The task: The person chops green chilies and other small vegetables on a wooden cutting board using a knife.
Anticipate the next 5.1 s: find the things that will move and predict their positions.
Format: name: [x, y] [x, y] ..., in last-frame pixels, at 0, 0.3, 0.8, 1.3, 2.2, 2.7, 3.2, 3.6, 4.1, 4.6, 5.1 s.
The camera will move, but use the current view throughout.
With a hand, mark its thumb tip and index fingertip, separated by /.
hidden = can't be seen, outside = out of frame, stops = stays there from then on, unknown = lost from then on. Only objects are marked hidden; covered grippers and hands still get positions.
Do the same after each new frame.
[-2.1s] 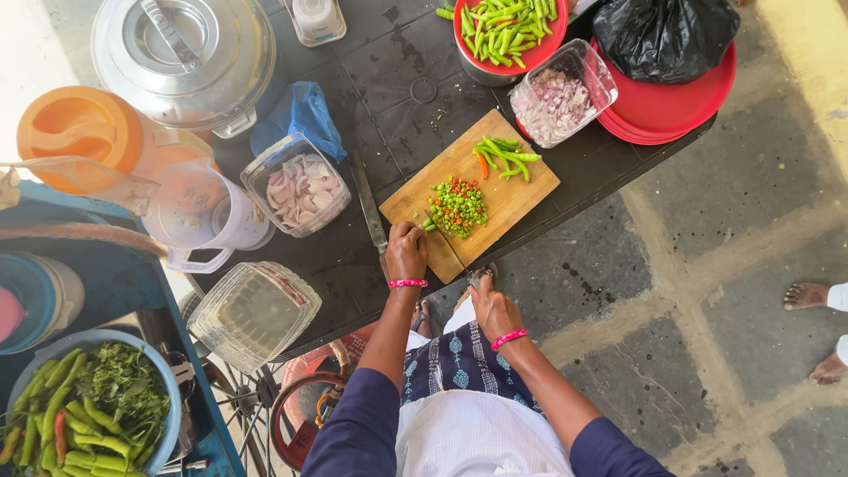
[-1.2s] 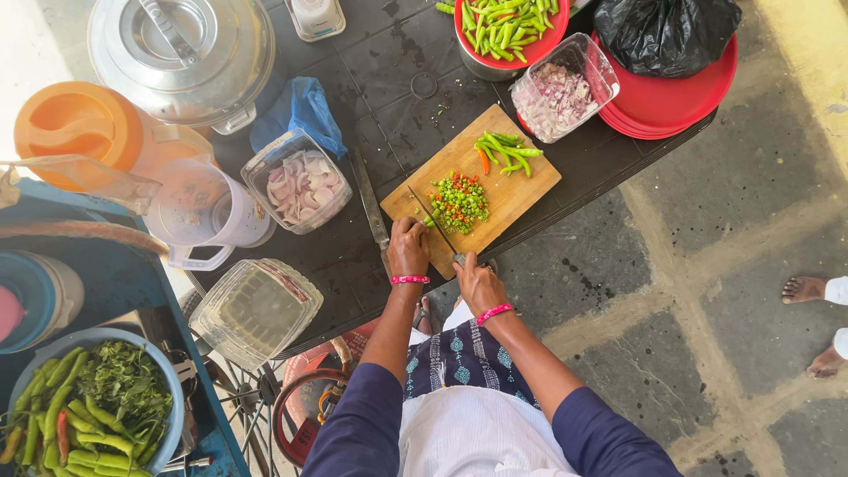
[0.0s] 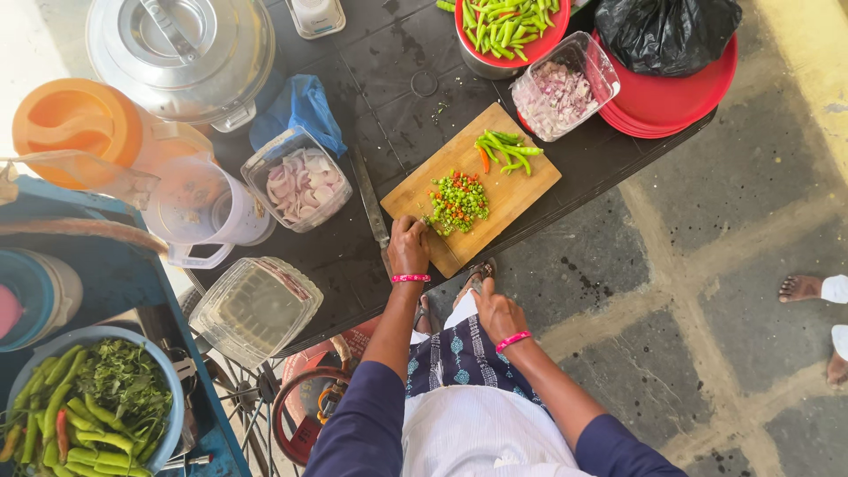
dark-bladed chopping knife: [464, 265] [442, 238] [466, 265] [454, 241] [451, 248] [447, 241] [471, 265] [447, 241] [454, 246] [472, 265] [456, 255]
right hand: [470, 288]/[487, 287] [452, 266]/[470, 268] [475, 292]/[491, 288] [465, 270]/[480, 269] [456, 269]/[473, 269] [457, 267]/[474, 266] [479, 291]/[496, 289] [456, 267]/[474, 265] [463, 273]/[478, 273] [482, 294]/[500, 294] [464, 282]/[481, 279]

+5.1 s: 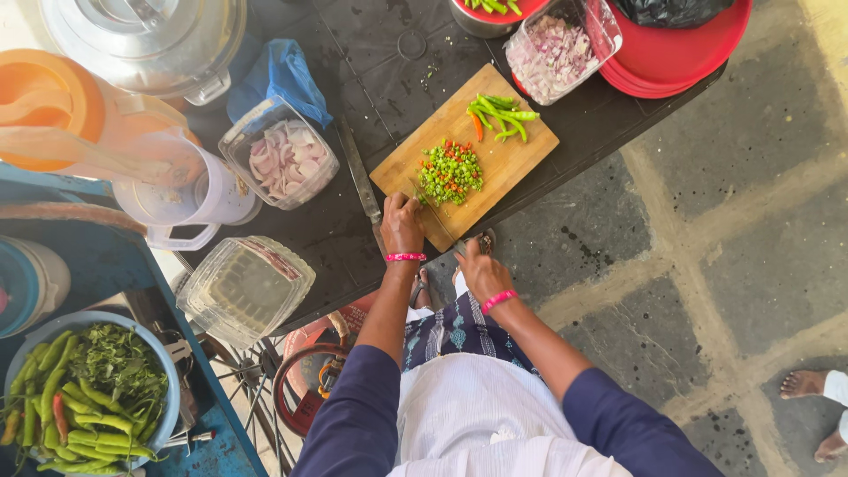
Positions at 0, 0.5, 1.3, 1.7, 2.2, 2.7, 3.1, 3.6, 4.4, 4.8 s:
dark-bladed chopping knife: [449, 231] [438, 218] [445, 228] [437, 219] [464, 247] [454, 227] [439, 217] [448, 234] [460, 245] [432, 220]
right hand: [457, 257]/[475, 254] [449, 242]/[466, 241] [454, 253]/[470, 248] [448, 243]/[464, 242] [474, 274]/[491, 272] [462, 250]/[477, 247] [450, 243]/[466, 243] [453, 259]/[470, 255] [471, 271]/[487, 266] [445, 245]/[460, 240]

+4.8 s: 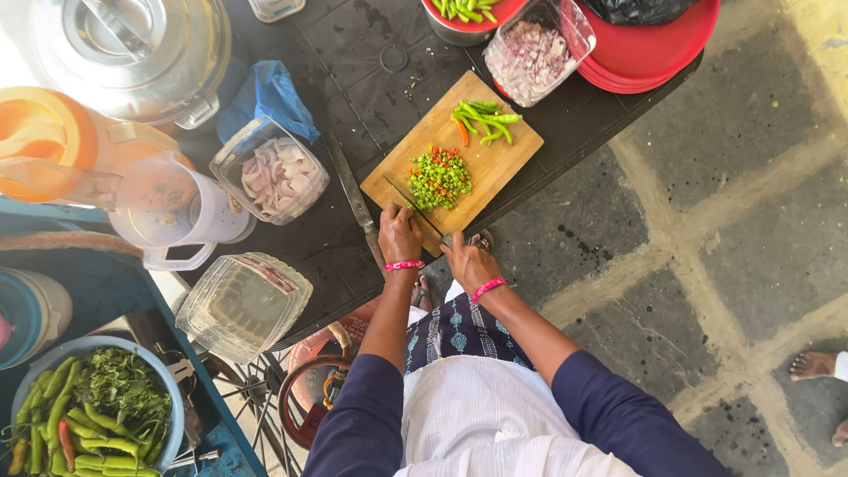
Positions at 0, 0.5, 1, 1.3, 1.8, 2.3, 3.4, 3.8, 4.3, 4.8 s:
dark-bladed chopping knife: [429, 224] [445, 230] [451, 243] [445, 234] [455, 251] [434, 241] [447, 244] [430, 236] [452, 248] [435, 235]
right hand: [443, 249]/[459, 243] [459, 258]/[474, 254] [461, 264]/[474, 257] [457, 257]/[472, 252] [469, 275]/[483, 266] [445, 265]/[463, 258] [462, 270]/[477, 257] [443, 260]/[458, 257] [468, 273]/[486, 249] [449, 261]/[467, 253]

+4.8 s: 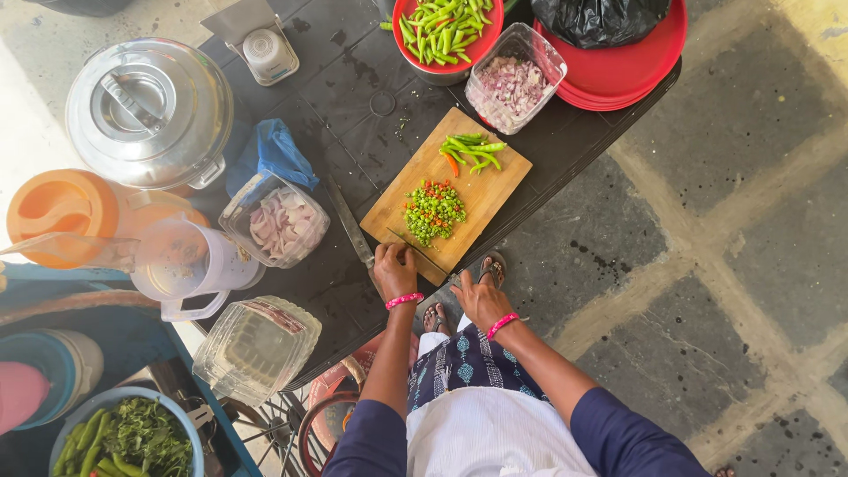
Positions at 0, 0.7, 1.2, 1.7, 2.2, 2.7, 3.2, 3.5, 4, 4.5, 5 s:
dark-bladed chopping knife: [436, 265] [449, 272] [440, 289] [450, 245] [451, 251] [459, 261] [488, 204] [466, 209] [432, 176] [457, 49] [678, 200]
orange-red chili: [452, 164] [452, 164] [452, 164] [452, 164] [454, 171] [462, 197] [470, 228] [466, 236] [397, 245] [412, 218] [469, 165]
left hand: [408, 249]/[405, 247] [408, 248]/[404, 248] [379, 228]/[379, 225] [384, 206]/[384, 200] [445, 169]/[460, 160] [459, 158]/[462, 155] [470, 232]/[468, 233] [472, 240]/[465, 237] [409, 232]/[405, 232] [405, 213]/[400, 208] [467, 165]/[470, 162]
right hand: [452, 289]/[469, 280] [466, 293]/[481, 281] [455, 305]/[469, 299] [472, 267]/[485, 260] [471, 273]/[485, 268] [473, 281]/[481, 271] [493, 243]/[488, 240] [472, 238]/[476, 235] [433, 193]/[441, 198] [446, 100]/[464, 84] [646, 220]/[654, 228]

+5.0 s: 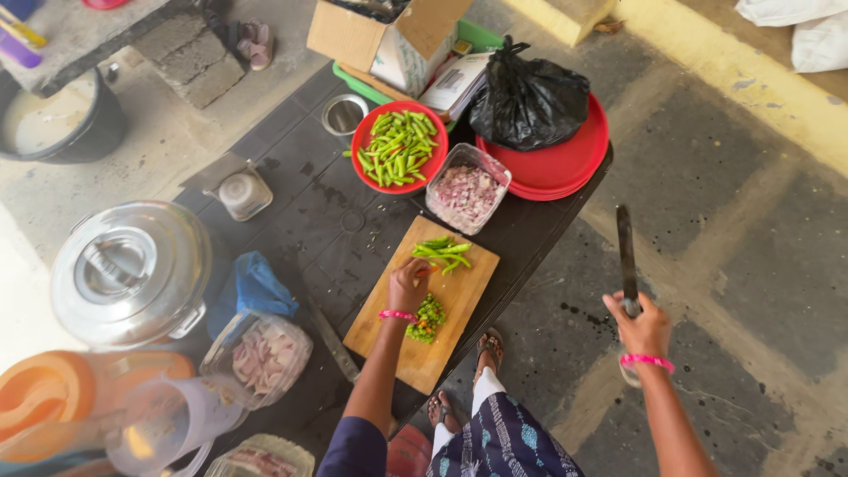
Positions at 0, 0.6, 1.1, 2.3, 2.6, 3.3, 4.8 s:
dark-bladed chopping knife: [628, 276] [600, 324] [416, 360] [415, 361] [409, 360] [403, 361] [416, 358]
orange-red chili: [428, 270] [400, 311] [374, 348] [388, 360] [386, 359] [381, 358] [387, 355]
left hand: [426, 272]/[428, 268] [416, 270]/[417, 260] [379, 353]/[372, 354] [391, 361]/[389, 360] [389, 361]/[388, 358] [384, 360]/[383, 358] [391, 363]/[382, 354]
right hand: [604, 299]/[614, 304] [591, 352]/[602, 351] [438, 380]/[444, 370] [429, 385]/[444, 381] [424, 384]/[439, 380] [418, 383]/[433, 377] [430, 381]/[445, 374]

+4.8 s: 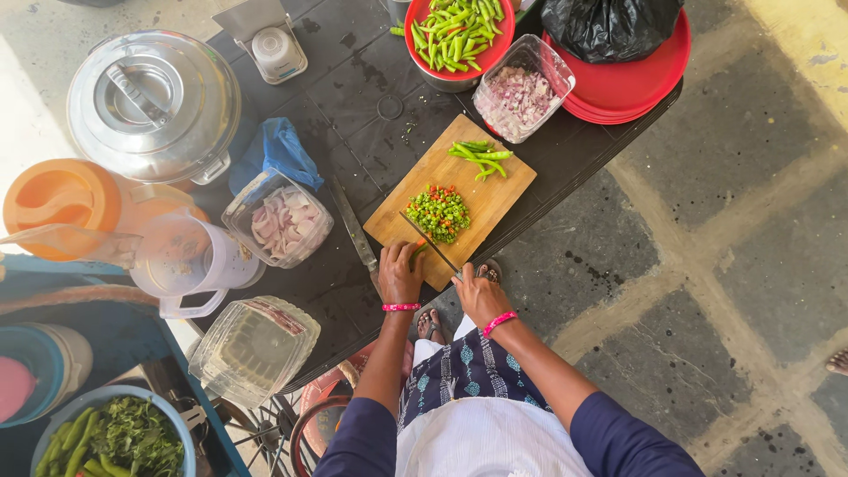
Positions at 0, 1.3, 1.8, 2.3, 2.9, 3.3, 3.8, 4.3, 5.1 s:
dark-bladed chopping knife: [444, 257] [461, 287] [444, 277] [435, 260] [455, 287] [431, 259] [461, 277] [442, 258] [438, 267]
right hand: [454, 280]/[469, 277] [471, 309]/[486, 305] [457, 293]/[466, 291] [446, 282]/[462, 278] [468, 308]/[486, 295] [441, 283]/[458, 278] [476, 303]/[489, 297] [455, 281]/[469, 279] [447, 282]/[460, 277]

